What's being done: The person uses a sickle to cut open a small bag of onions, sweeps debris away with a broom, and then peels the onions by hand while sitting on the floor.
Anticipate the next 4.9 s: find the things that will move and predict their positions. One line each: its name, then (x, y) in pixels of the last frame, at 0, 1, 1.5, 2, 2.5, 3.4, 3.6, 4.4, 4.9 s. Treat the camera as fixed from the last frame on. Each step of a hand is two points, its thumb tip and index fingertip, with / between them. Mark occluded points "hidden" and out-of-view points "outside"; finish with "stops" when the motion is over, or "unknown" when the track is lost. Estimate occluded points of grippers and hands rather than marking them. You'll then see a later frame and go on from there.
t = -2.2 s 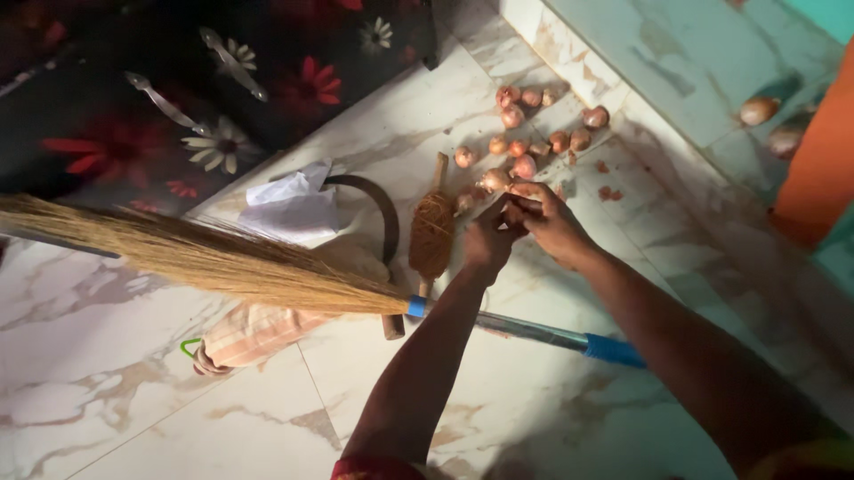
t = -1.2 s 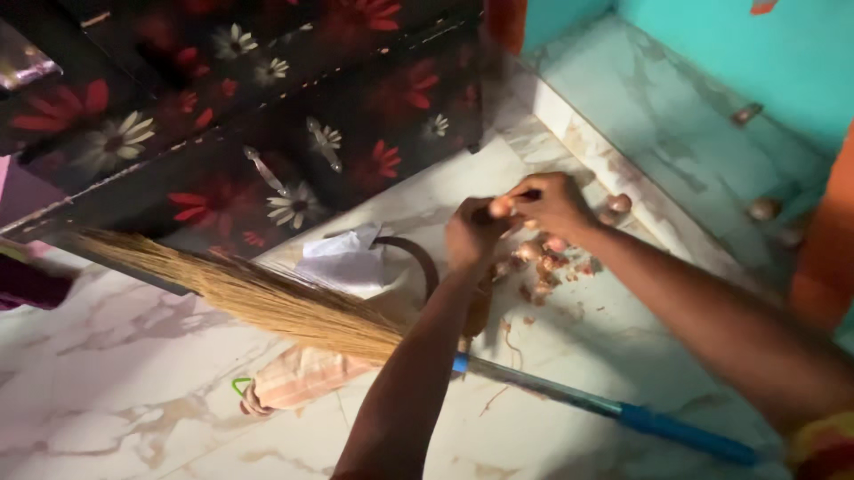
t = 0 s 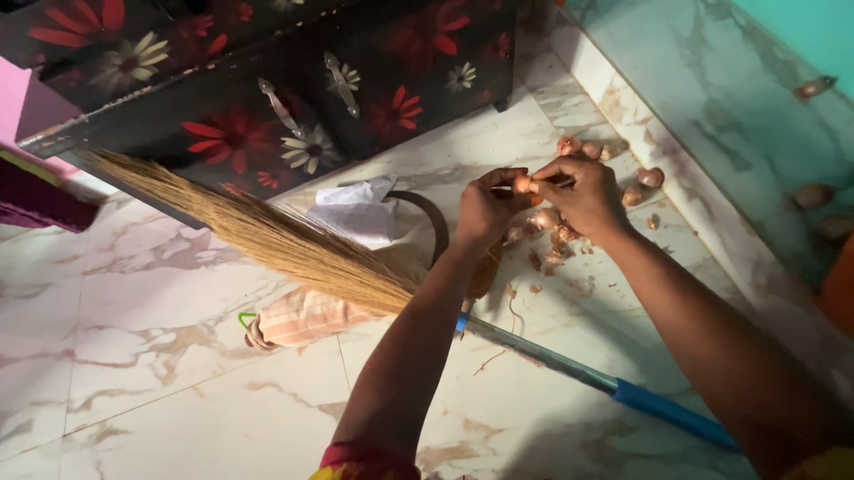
small purple onion: (523, 184) (536, 188) (541, 187) (513, 188) hidden hidden hidden (543, 208) (533, 205)
left hand: (534, 198)/(525, 175) (546, 206)/(538, 181) (540, 196)/(541, 177) (527, 191)/(514, 176) (529, 208)/(529, 197) (506, 205)/(513, 204) (508, 204)/(516, 202) (541, 226)/(536, 193) (547, 216)/(532, 191)
right hand: (535, 186)/(537, 179) (538, 188)/(535, 184) (557, 178)/(555, 177) (553, 202)/(540, 165) (554, 207)/(545, 201) (543, 263)/(532, 223) (540, 280)/(530, 249) (558, 190)/(543, 200) (551, 185)/(551, 190)

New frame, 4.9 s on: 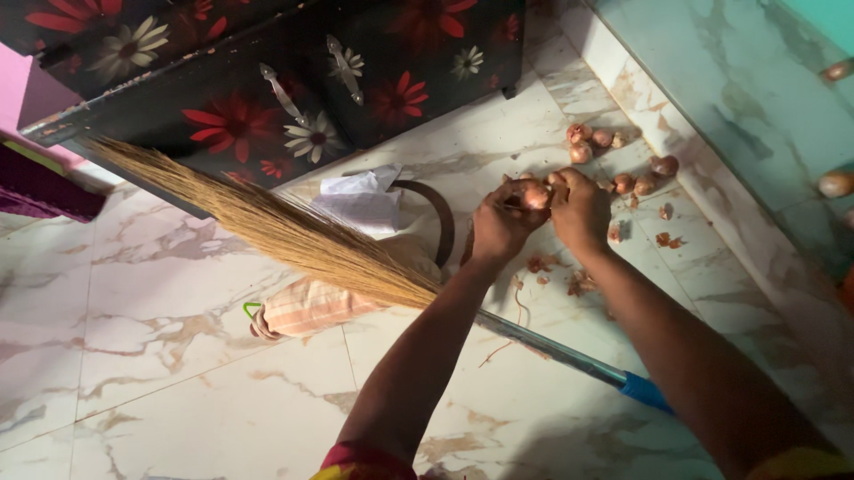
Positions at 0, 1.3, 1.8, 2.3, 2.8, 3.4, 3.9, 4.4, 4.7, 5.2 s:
small purple onion: (535, 196) (521, 190) (521, 191) (529, 198) (524, 193) (527, 195) (516, 188) (529, 195) hidden hidden
small reddish onion piece: hidden hidden (607, 354) (607, 354) (607, 354) (607, 354) (607, 354) (607, 354) (607, 354) (546, 274)
left hand: (549, 207)/(534, 182) (528, 208)/(521, 177) (528, 201)/(521, 183) (525, 207)/(525, 190) (523, 206)/(516, 179) (521, 198)/(524, 175) (503, 185)/(519, 179) (515, 192)/(524, 181) (579, 268)/(585, 256) (582, 361)/(585, 359)
right hand: (553, 174)/(555, 179) (532, 192)/(535, 183) (539, 189)/(540, 186) (550, 186)/(549, 181) (524, 197)/(521, 179) (523, 210)/(517, 177) (537, 193)/(540, 186) (542, 207)/(536, 187) (581, 214)/(581, 209) (606, 242)/(598, 238)

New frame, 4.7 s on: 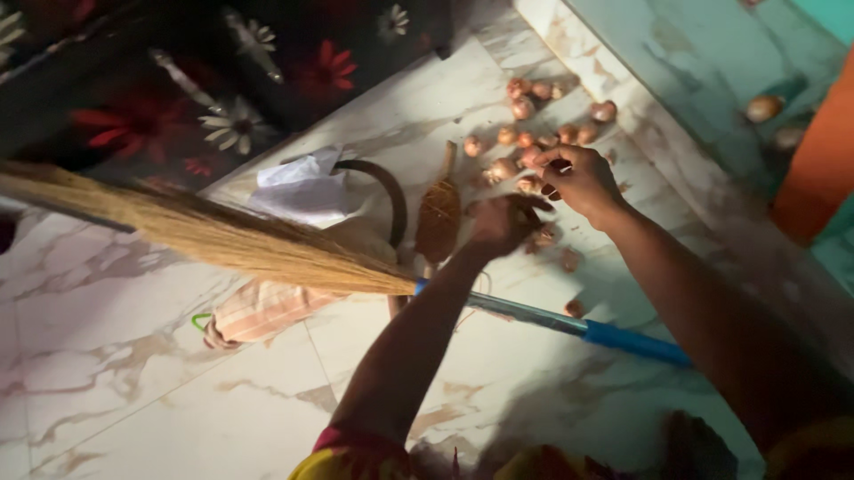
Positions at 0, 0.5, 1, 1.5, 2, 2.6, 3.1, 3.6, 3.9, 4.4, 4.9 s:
round pale brown onion: (503, 169) (503, 169) (503, 169) (505, 177) (508, 184) (494, 141) (481, 134) (483, 133) (470, 126) (474, 125) (476, 136)
small reddish onion piece: (574, 308) (501, 235) (432, 165) hidden hidden hidden hidden hidden hidden hidden hidden
left hand: (542, 226)/(547, 213) (555, 316)/(558, 314) (453, 179)/(453, 176) (444, 176)/(450, 178) (463, 176)/(468, 170) (510, 166)/(496, 125) (497, 152)/(484, 126) (498, 146)/(490, 140) (488, 147)/(481, 130) (497, 145)/(478, 118) (490, 155)/(482, 145)
right hand: (537, 171)/(537, 165) (566, 196)/(558, 193) (527, 203)/(524, 192) (527, 197)/(519, 190) (502, 195)/(521, 182) (501, 123)/(505, 110) (511, 137)/(492, 113) (516, 127)/(496, 119) (486, 139)/(479, 117) (498, 137)/(485, 117) (510, 134)/(494, 118)

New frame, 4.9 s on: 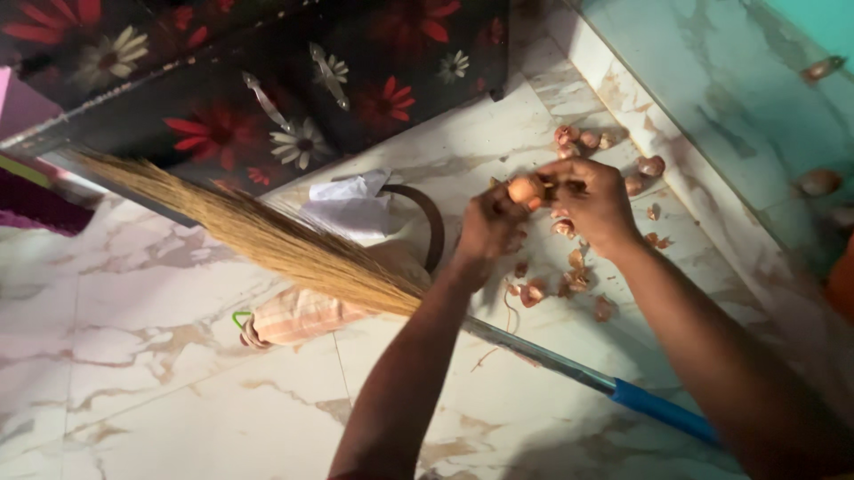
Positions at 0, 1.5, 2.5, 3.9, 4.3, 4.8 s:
round pale brown onion: (524, 189) (523, 179) (526, 202) (574, 179) (536, 187) (538, 190)
left hand: (531, 204)/(523, 194) (506, 183)/(508, 181) (540, 212)/(522, 198) (539, 227)/(533, 212) (541, 209)/(519, 204) (517, 204)/(516, 203)
right hand: (553, 188)/(540, 170) (542, 197)/(537, 147) (542, 185)/(550, 173) (556, 182)/(564, 173) (541, 189)/(541, 173) (540, 185)/(544, 174)

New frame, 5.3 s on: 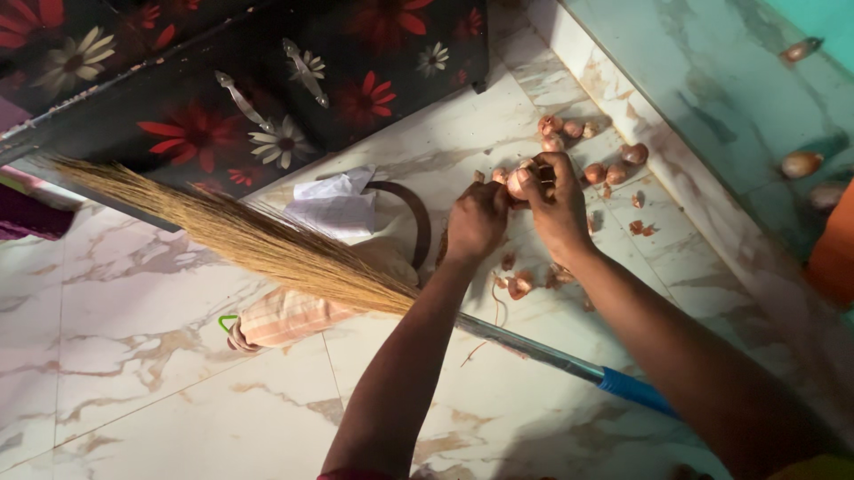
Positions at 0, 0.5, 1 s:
round pale brown onion: (522, 183) (520, 204) (545, 202)
left hand: (505, 189)/(506, 198) (471, 178)/(495, 185) (515, 191)/(520, 194)
right hand: (522, 175)/(530, 164) (537, 178)/(516, 179) (536, 201)/(538, 205)

